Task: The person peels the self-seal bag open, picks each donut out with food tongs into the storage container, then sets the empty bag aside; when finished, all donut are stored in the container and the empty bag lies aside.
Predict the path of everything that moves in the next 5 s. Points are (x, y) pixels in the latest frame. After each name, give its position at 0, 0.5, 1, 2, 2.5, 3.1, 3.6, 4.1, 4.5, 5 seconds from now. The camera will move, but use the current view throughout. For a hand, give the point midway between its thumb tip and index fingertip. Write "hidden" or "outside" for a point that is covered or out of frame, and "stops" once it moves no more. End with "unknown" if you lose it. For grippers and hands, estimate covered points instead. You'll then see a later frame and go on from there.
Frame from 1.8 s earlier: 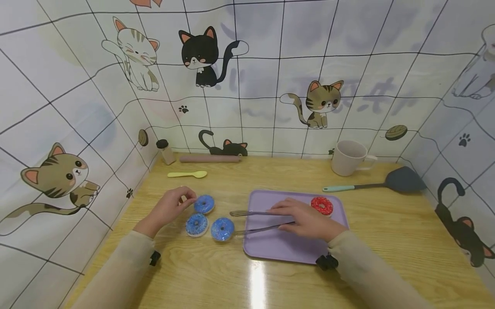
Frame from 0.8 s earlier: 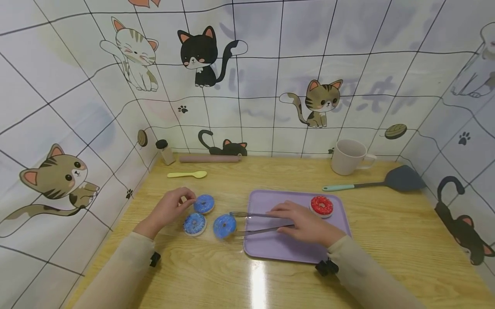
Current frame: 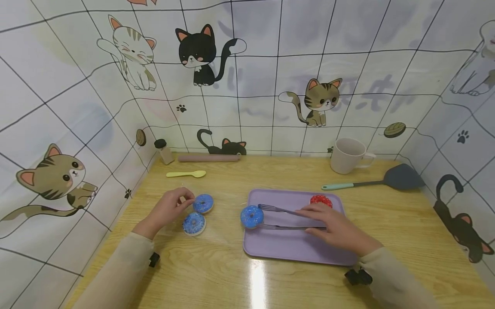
metal food tongs: (295, 221) (311, 216) (314, 212) (290, 219) (268, 219) (247, 213) (242, 210) (240, 211) (247, 214) (260, 219)
blue frosted donut: (251, 217) (267, 209) (272, 204) stops
blue frosted donut: (203, 203) (203, 203) (203, 203) (203, 203) (203, 203) (203, 203) (202, 203) (201, 203) (208, 205) (218, 209)
right hand: (303, 223) (318, 218) (321, 215) (299, 222) (272, 221) (250, 214) (244, 211) (243, 212) (250, 215) (264, 220)

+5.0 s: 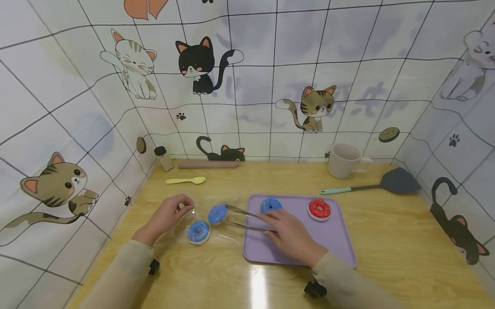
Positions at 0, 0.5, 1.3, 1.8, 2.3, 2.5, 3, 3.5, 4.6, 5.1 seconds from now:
metal food tongs: (259, 223) (281, 228) (325, 233) (355, 236) (375, 242) (377, 244) (377, 244) (370, 239) (283, 222) (263, 222)
blue frosted donut: (217, 214) (236, 216) (273, 221) (298, 223) (321, 229) (323, 233) (318, 230) stops
right hand: (263, 224) (285, 229) (331, 236) (360, 237) (386, 244) (388, 246) (389, 246) (378, 239) (288, 223) (268, 223)

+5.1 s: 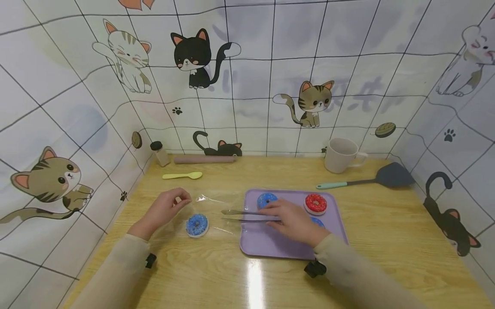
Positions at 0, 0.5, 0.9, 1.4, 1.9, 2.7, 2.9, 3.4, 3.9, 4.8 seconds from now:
metal food tongs: (260, 218) (246, 220) (240, 220) (237, 222) (249, 219) (280, 217) (291, 219) (312, 231) (318, 236) (325, 236)
blue sprinkled donut with white base: (197, 225) (197, 225) (197, 225) (193, 228) (207, 222) (233, 214) (244, 213) (262, 223) (269, 228) (270, 230)
clear self-seal plastic bag: (210, 215) (210, 216) (210, 216) (208, 218) (208, 217) (205, 218) (204, 218) (202, 219) stops
left hand: (193, 201) (193, 202) (194, 202) (194, 202) (193, 203) (191, 204) (191, 203) (188, 205) (187, 206) (183, 209)
right hand: (264, 219) (250, 220) (245, 220) (242, 222) (254, 220) (286, 219) (298, 222) (319, 233) (326, 239) (333, 239)

